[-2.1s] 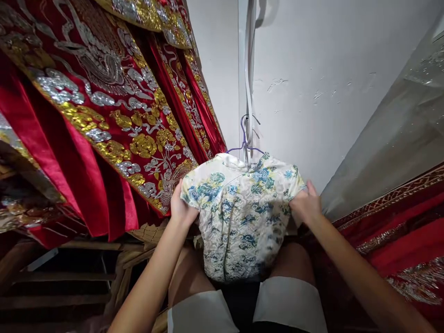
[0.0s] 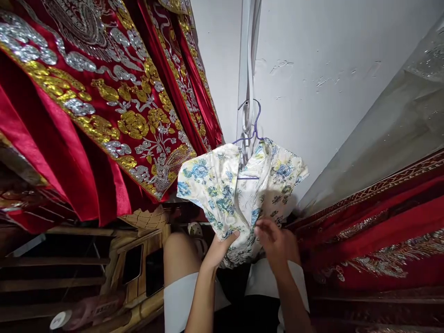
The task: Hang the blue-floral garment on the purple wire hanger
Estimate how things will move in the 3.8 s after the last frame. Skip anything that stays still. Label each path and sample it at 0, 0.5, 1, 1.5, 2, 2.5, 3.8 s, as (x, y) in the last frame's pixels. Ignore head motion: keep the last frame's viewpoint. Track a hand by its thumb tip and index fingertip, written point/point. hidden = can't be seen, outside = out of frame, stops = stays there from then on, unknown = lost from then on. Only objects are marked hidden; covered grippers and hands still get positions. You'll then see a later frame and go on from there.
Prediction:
blue-floral white garment: (236, 199) (233, 194) (235, 193) (238, 189) (248, 193) (254, 195) (239, 184)
left hand: (239, 230)/(235, 217) (242, 235)/(237, 220) (227, 227)/(219, 223) (250, 236)/(251, 242) (251, 249)/(250, 256) (255, 169)/(255, 156) (186, 148)/(187, 157)
right hand: (258, 223)/(259, 223) (252, 227)/(253, 233) (251, 231)/(252, 238) (255, 226)/(255, 233) (263, 157)/(263, 164) (265, 163)/(262, 168) (255, 197)/(252, 202)

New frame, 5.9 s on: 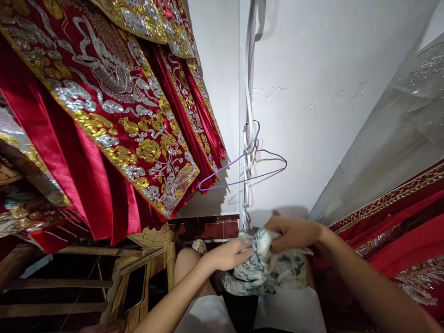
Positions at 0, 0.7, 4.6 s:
blue-floral white garment: (262, 265) (247, 223) (238, 213)
left hand: (253, 241)/(250, 253) (210, 208)/(208, 212) unknown
right hand: (271, 261)/(269, 257) (284, 191)/(280, 192) (260, 241)/(262, 255)

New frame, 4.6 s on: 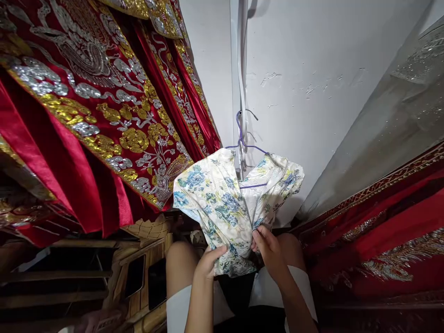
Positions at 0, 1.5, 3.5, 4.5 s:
blue-floral white garment: (232, 205) (246, 197) (247, 243) (244, 212)
right hand: (253, 231)/(255, 244) (245, 169)/(248, 181) (249, 217)/(254, 215) (274, 183)/(281, 189)

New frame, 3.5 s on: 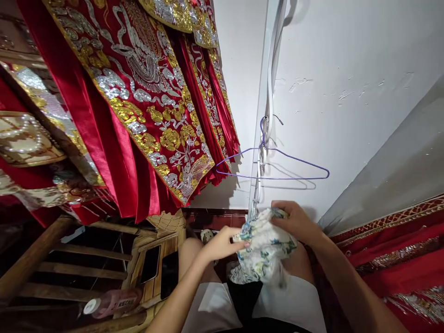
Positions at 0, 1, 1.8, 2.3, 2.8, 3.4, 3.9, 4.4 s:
blue-floral white garment: (264, 248) (263, 216) (265, 209) (262, 209) (260, 210) (275, 201) (214, 257) (254, 199)
purple wire hanger: (267, 161) (267, 161) (267, 161) (267, 161) (267, 161) (231, 176) (224, 216) (291, 148)
left hand: (252, 243)/(244, 249) (239, 169)/(242, 174) unknown
right hand: (268, 222)/(274, 221) (296, 190)/(304, 197) (339, 190)/(346, 194) unknown

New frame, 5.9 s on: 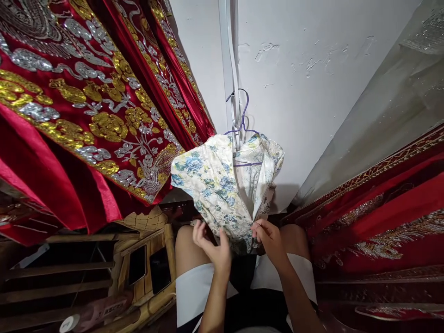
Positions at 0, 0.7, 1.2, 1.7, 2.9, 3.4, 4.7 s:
blue-floral white garment: (228, 190) (242, 186) (249, 188) (235, 184) (244, 238) (235, 212) (243, 200)
left hand: (226, 226)/(214, 219) (251, 229)/(252, 237) (248, 158)/(251, 156) (175, 172)/(179, 175) (236, 206)/(239, 196) (206, 220)/(208, 222) (205, 154)/(216, 153)
right hand: (253, 223)/(253, 233) (251, 152)/(247, 158) (251, 159)/(250, 168) (254, 205)/(258, 216) unknown

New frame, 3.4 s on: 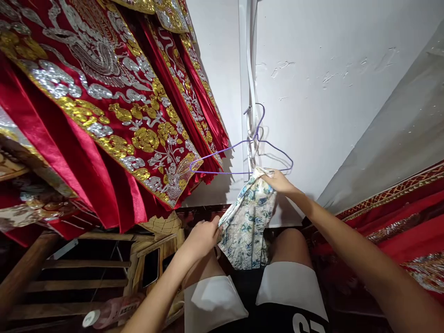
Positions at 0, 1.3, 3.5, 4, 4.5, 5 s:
blue-floral white garment: (248, 222) (258, 211) hidden hidden (242, 204) (242, 203)
left hand: (220, 228)/(221, 230) (222, 163)/(232, 162) unknown
right hand: (259, 175)/(259, 176) (292, 185)/(295, 174) (328, 278)/(284, 254) (296, 247)/(279, 245) (257, 236)/(260, 253) (256, 241)/(262, 257)

